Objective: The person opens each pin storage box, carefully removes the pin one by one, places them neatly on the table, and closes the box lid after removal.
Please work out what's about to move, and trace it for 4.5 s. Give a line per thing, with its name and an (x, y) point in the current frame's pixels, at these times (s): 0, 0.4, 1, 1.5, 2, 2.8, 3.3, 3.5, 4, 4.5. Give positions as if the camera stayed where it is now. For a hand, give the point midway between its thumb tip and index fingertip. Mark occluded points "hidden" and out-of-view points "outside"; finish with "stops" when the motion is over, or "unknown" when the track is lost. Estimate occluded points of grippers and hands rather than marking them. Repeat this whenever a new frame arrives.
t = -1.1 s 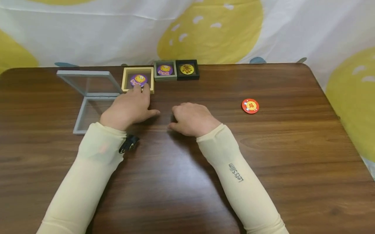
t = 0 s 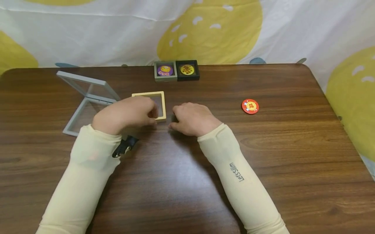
cream yellow hinged display box: (149, 106) (150, 108) (157, 112) (156, 113) (153, 116) (163, 114) (172, 114) stops
purple round cartoon pin: (146, 99) (151, 110) (156, 112) (158, 113) (156, 117) (164, 114) hidden hidden hidden hidden
left hand: (154, 119) (155, 111) (161, 109) (161, 108) (164, 113) (169, 111) (174, 111) (173, 110) (168, 110) (169, 112)
right hand: (173, 123) (172, 123) (174, 122) (175, 123) (177, 118) (178, 117) (178, 120) (180, 120) (179, 117) (179, 108)

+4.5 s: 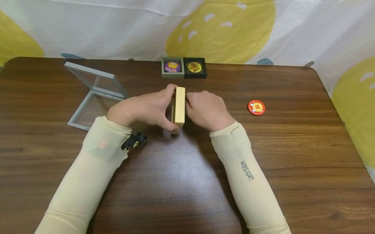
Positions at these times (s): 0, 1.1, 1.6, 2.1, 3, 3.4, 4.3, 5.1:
cream yellow hinged display box: (179, 110) (180, 112) (179, 111) (179, 110) (180, 111) (181, 111) (184, 112) (189, 114)
left hand: (176, 109) (180, 100) (184, 105) (178, 114) (179, 114) (178, 114) (178, 112) (177, 109)
right hand: (185, 105) (183, 106) (182, 107) (179, 107) (178, 107) (177, 106) (183, 103) (208, 109)

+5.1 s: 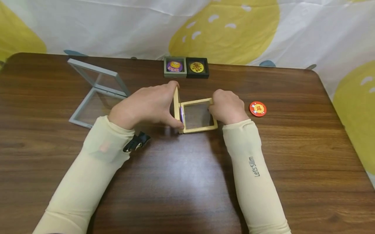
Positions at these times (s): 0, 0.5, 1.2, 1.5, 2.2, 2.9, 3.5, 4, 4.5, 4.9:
cream yellow hinged display box: (190, 114) (193, 113) (192, 114) (192, 114) (191, 114) (193, 115) (192, 114) (192, 114) (189, 121) (176, 118)
purple round cartoon pin: (182, 115) (187, 118) (194, 121) (194, 120) (198, 111) (294, 94) (278, 108) (275, 112) stops
left hand: (178, 108) (186, 108) (185, 109) (185, 109) (186, 107) (184, 107) (184, 108) (184, 108) (180, 110) (171, 99)
right hand: (209, 109) (205, 108) (193, 117) (191, 122) (194, 114) (281, 95) (270, 108) (267, 101) (199, 113) (190, 122)

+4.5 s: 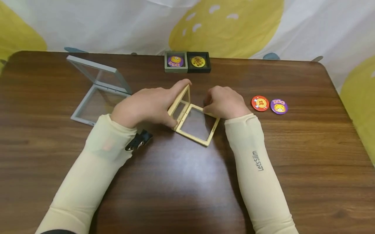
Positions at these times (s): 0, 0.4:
cream yellow hinged display box: (191, 117) (178, 114)
left hand: (181, 105) (172, 94)
right hand: (201, 108) (192, 117)

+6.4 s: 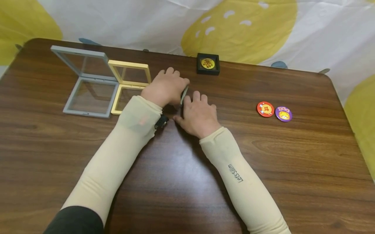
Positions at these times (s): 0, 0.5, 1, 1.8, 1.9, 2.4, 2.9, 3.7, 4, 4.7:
small gray-green hinged display box: (181, 95) (183, 97) (193, 94) (194, 100) (193, 100) (193, 102) (193, 101) (193, 102) (195, 102) (195, 105)
left hand: (182, 95) (186, 95) (191, 95) (189, 101) (189, 101) (189, 101) (188, 100) (190, 103) (189, 105) (191, 109)
right hand: (178, 109) (193, 105) (202, 100) (198, 98) (197, 98) (194, 101) stops

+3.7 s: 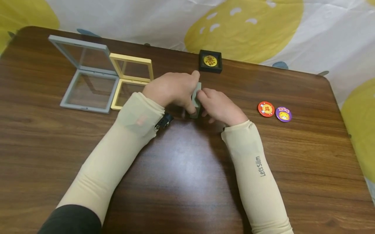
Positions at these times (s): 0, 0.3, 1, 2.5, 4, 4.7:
small gray-green hinged display box: (196, 100) (197, 99) (198, 103) (199, 105) (204, 108) (207, 109)
right hand: (194, 98) (193, 95) (194, 98) (197, 96) (210, 99) (215, 102)

